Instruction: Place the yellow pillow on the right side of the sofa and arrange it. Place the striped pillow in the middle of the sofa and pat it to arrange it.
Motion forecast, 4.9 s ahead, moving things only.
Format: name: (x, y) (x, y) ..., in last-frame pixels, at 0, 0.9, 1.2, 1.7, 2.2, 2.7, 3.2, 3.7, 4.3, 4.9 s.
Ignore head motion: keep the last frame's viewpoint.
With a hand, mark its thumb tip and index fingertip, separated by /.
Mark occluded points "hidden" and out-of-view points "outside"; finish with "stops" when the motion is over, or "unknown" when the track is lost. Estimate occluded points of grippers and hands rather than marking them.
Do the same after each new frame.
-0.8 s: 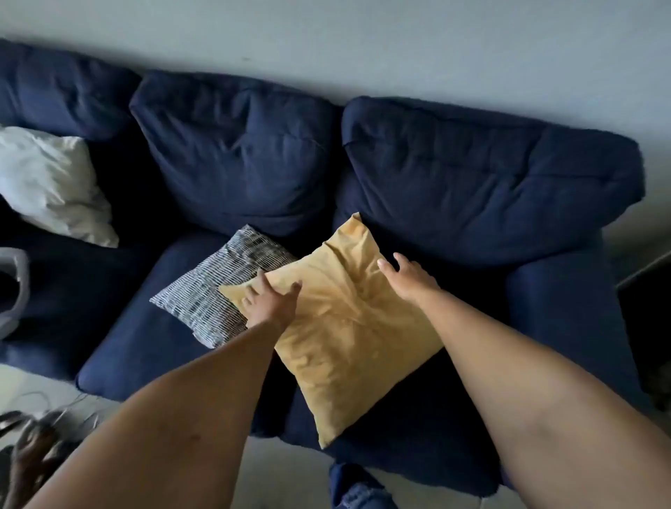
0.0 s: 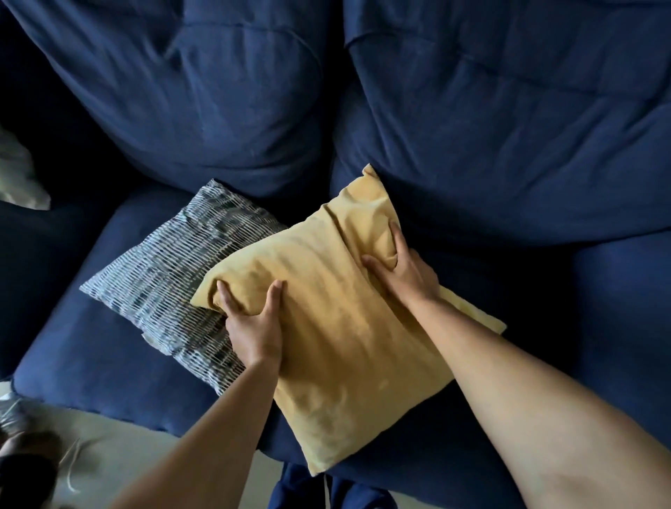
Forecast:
yellow pillow: (338, 320) (465, 231) (453, 249) stops
black and white striped pillow: (189, 283) (189, 283) (189, 283) (225, 294) (201, 272) (196, 174) (189, 168) (190, 163) (201, 170) (198, 169)
left hand: (276, 279)/(218, 280) (446, 206)/(396, 141) (342, 199)/(332, 175) (183, 228)/(169, 212) (125, 212)/(138, 202) (94, 141)/(87, 129) (72, 94)/(80, 99) (144, 118)/(143, 87) (124, 132)/(111, 100) (113, 143)/(91, 108)
right hand: (365, 254)/(395, 221) (573, 254)/(621, 246) (500, 232)/(538, 207) (278, 266)/(314, 275) (218, 238)/(272, 238) (210, 171)/(262, 159) (240, 131)/(274, 133) (174, 129)/(169, 90) (218, 148)/(230, 112) (223, 158)/(245, 127)

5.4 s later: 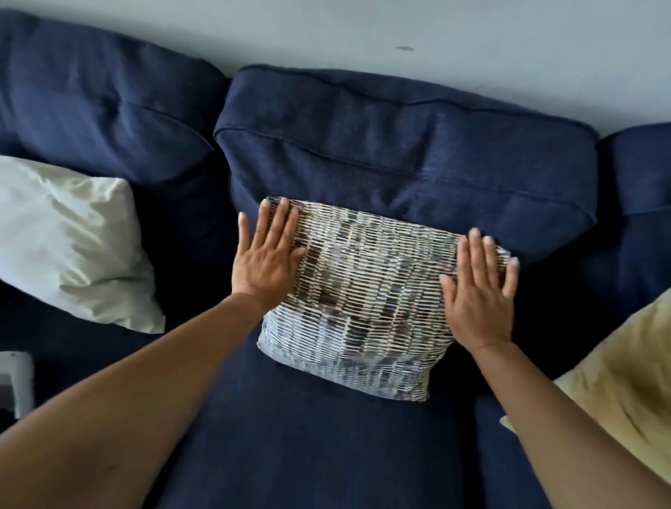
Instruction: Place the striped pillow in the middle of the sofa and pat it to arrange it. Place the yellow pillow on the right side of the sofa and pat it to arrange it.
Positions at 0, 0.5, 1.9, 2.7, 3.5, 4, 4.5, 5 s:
yellow pillow: (634, 399) (634, 399) (634, 399) outside outside (654, 365) (642, 363) (646, 363)
black and white striped pillow: (367, 297) (363, 303) (343, 295) stops
left hand: (301, 244)/(291, 209) (283, 212)/(283, 218) (503, 334)/(501, 306) outside outside outside outside outside
right hand: (448, 274)/(472, 239) (468, 243)/(467, 247) outside outside outside outside outside outside

